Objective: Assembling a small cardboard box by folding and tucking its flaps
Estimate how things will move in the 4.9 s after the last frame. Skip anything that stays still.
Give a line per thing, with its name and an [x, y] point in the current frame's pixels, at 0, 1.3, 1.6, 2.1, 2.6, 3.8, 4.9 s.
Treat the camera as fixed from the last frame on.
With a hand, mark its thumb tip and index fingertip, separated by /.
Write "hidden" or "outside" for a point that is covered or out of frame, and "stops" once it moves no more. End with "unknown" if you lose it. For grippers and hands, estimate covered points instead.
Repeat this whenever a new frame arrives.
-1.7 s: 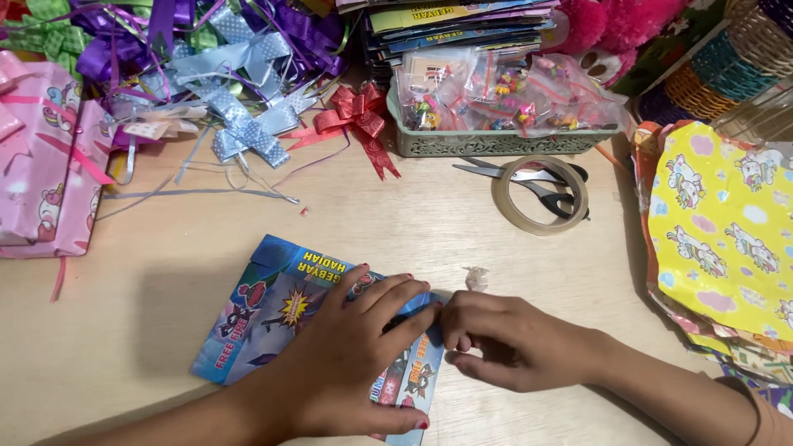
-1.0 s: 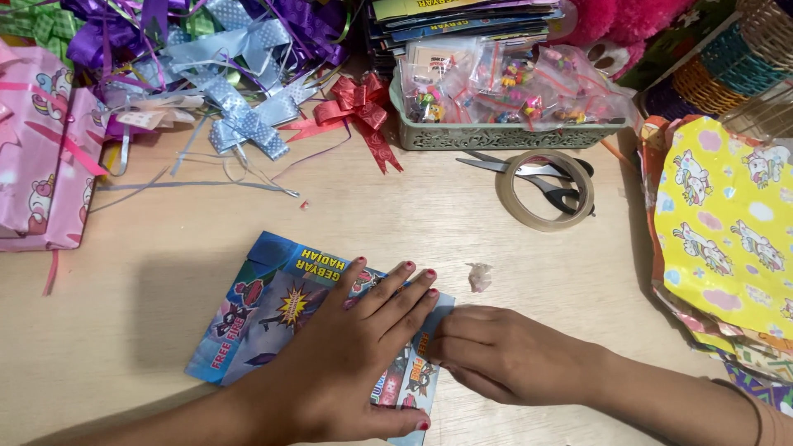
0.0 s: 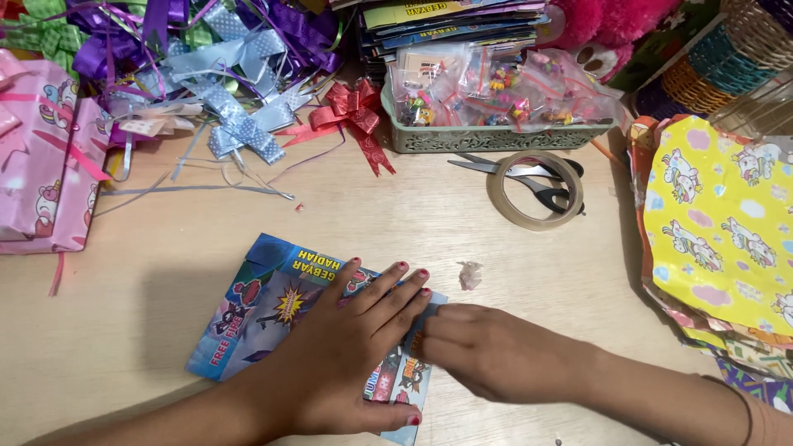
blue printed cardboard box: [313, 337] [303, 338] [440, 376] [446, 385] [438, 374] [377, 314] [383, 328]
left hand: [418, 421]/[428, 298] [414, 323]/[381, 235] [407, 357]/[379, 321] [413, 382]/[367, 399] [401, 344]/[382, 379] [391, 425]/[417, 310] outside/[422, 302]
right hand: [434, 361]/[431, 358] [423, 371]/[417, 319] [528, 307]/[515, 264] [480, 315]/[456, 293] [474, 301]/[458, 266] [445, 351]/[423, 330] [404, 413]/[397, 409]

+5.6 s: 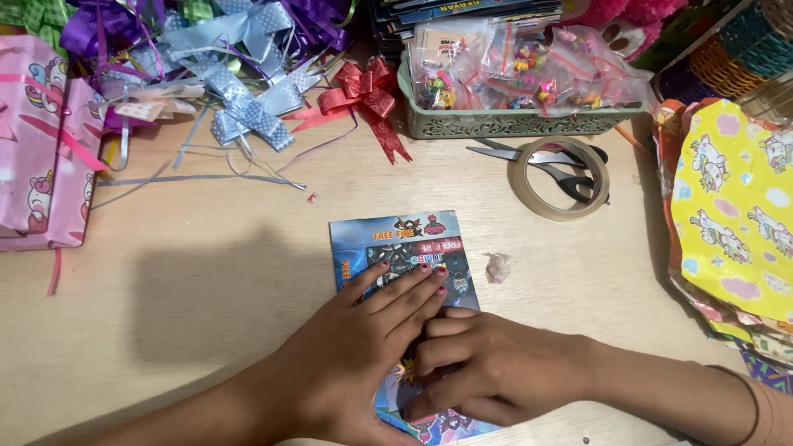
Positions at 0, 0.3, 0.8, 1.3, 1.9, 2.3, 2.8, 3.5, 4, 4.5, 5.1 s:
blue printed cardboard box: [411, 325] [412, 324] [392, 327] [393, 330] [381, 332] [376, 330] [375, 331] [368, 332] [369, 323] [364, 333] [347, 193]
left hand: outside/[443, 297] outside/[443, 297] [414, 393]/[410, 282] outside/[410, 288] outside/[441, 312] outside/[437, 309] outside/[434, 305] outside/[428, 308] outside/[449, 319] outside/[444, 323] [289, 205]/[315, 216]
right hand: [442, 405]/[410, 420] [442, 401]/[424, 401] [433, 393]/[442, 389] [420, 392]/[442, 389] [449, 372]/[461, 361] [474, 349]/[480, 333] [533, 295]/[536, 290] [503, 278]/[497, 267] [493, 293]/[490, 273] [516, 255]/[502, 243] [547, 215]/[523, 198]

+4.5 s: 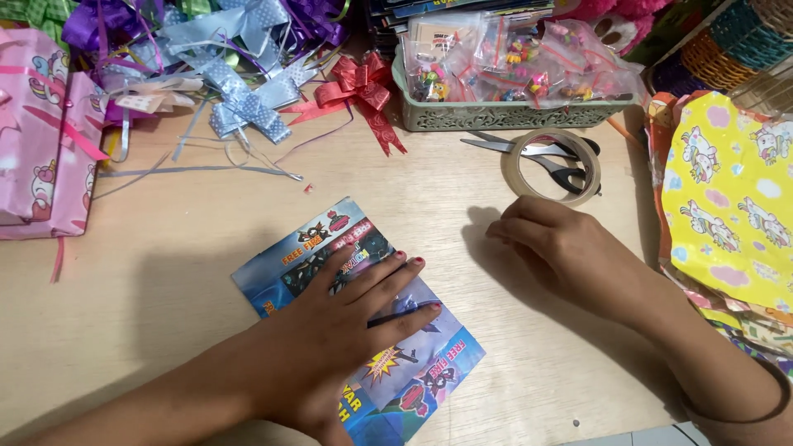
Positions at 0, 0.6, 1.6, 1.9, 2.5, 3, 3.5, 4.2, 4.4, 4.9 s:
blue printed cardboard box: [357, 322] [332, 179] [393, 382] [383, 380] [358, 386] [342, 368] [343, 363] [340, 366] stops
left hand: outside/[435, 311] [274, 185]/[305, 203] [381, 246]/[332, 316] [405, 276]/[348, 336] [417, 365]/[395, 304] [426, 375]/[431, 258] [423, 379]/[432, 254] stops
right hand: [506, 246]/[492, 234] [537, 207]/[513, 190] [492, 236]/[474, 192] [491, 230]/[469, 200] [465, 290]/[470, 288] [444, 321]/[428, 315] [447, 316]/[426, 315] [450, 315]/[434, 316] [452, 312]/[442, 310] [431, 317]/[444, 307]

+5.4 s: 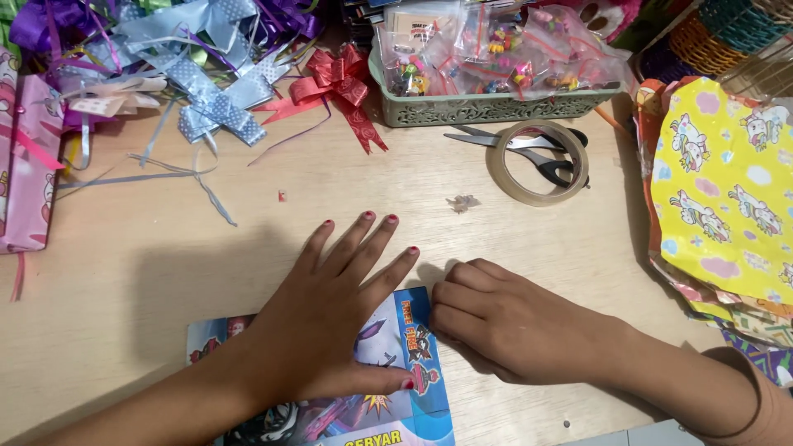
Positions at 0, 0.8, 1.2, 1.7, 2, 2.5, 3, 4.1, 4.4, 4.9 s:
blue printed cardboard box: [322, 374] [324, 379] [323, 381] [322, 380] [320, 384] [295, 387] [295, 387] [322, 375] [323, 319] [344, 312]
crumpled wad of clear tape: [462, 203] [462, 203] [462, 203] [462, 203] [468, 218] hidden hidden hidden hidden hidden
left hand: [412, 385]/[416, 254] [416, 384]/[416, 251] [416, 383]/[415, 251] [409, 360]/[416, 255] [406, 334]/[414, 256] [296, 231]/[360, 215] [313, 301]/[317, 226] [309, 416]/[336, 258] [316, 278]/[306, 182] [267, 365]/[317, 253]
right hand: [437, 339]/[442, 329] [468, 378]/[469, 381] [495, 409]/[499, 412] [497, 337]/[509, 343] [478, 224]/[476, 229] [458, 208]/[459, 214] [476, 229]/[461, 227] [478, 191]/[514, 196] [486, 178]/[468, 163] [466, 261]/[425, 229]

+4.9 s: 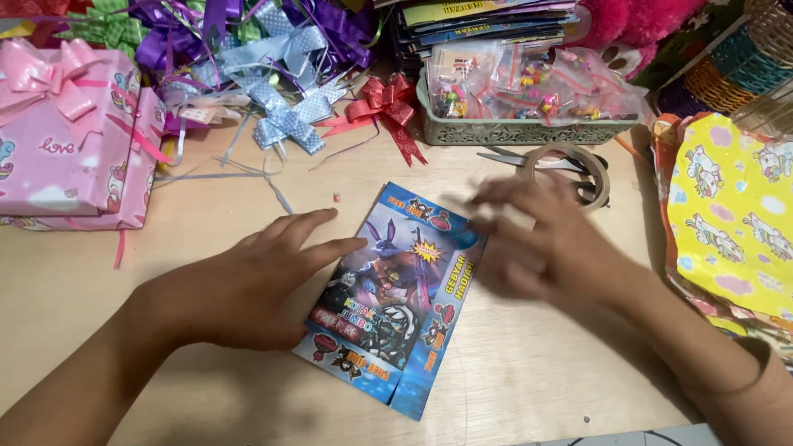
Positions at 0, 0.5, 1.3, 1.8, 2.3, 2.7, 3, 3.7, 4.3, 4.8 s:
blue printed cardboard box: [390, 297] [402, 286] [451, 268] [439, 264] [451, 252] [453, 248] [452, 245] [457, 240] [453, 245] [461, 251]
left hand: [318, 343]/[366, 248] [315, 350]/[382, 249] [400, 291]/[413, 232] [408, 315]/[414, 238] [405, 296]/[439, 276] [395, 286]/[439, 272] [372, 302]/[438, 278] [420, 373]/[449, 298] [398, 306]/[446, 299] [408, 333]/[445, 300]
right hand: [498, 261]/[464, 230] [464, 319]/[428, 269] [532, 332]/[458, 242] [503, 347]/[447, 257] [497, 338]/[453, 240] [465, 343]/[452, 261] [464, 348]/[450, 272] [472, 330]/[458, 280] [480, 329]/[467, 284] [479, 320]/[472, 315]

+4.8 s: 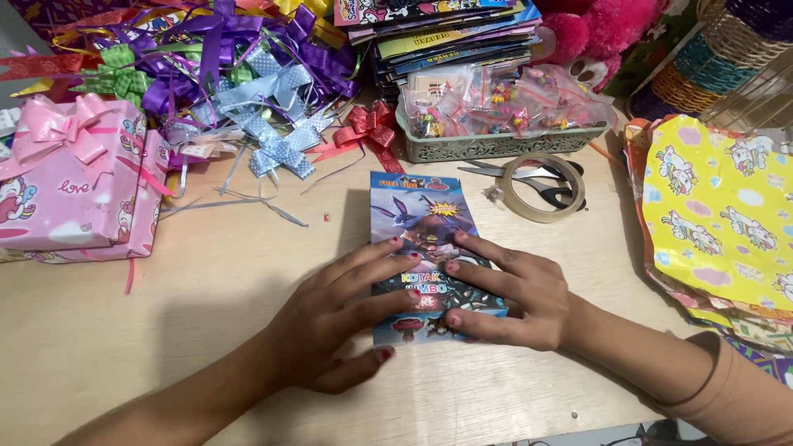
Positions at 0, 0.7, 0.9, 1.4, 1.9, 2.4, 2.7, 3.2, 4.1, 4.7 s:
blue printed cardboard box: [428, 258] [394, 288] [370, 268] [344, 251] [337, 240] [333, 243] [334, 248] [336, 249] [325, 256] [324, 257]
small strip of clear tape: hidden hidden hidden hidden [418, 272] [350, 283] [352, 276] hidden hidden hidden
left hand: [388, 337]/[418, 304] [418, 348]/[406, 346] [386, 316]/[383, 318] [331, 305]/[339, 296] [320, 298]/[324, 282] [320, 290]/[326, 278] [319, 290]/[324, 280] [322, 292]/[326, 280] [369, 299]/[353, 295] [367, 304]/[361, 310]
right hand: [456, 322]/[447, 317] [493, 353]/[474, 297] [466, 185]/[471, 154] [463, 144]/[463, 143] [438, 252]/[432, 253] [365, 292]/[371, 289] [357, 284]/[366, 285] [356, 283]/[362, 281] [359, 302]/[377, 288] [370, 301]/[373, 298]

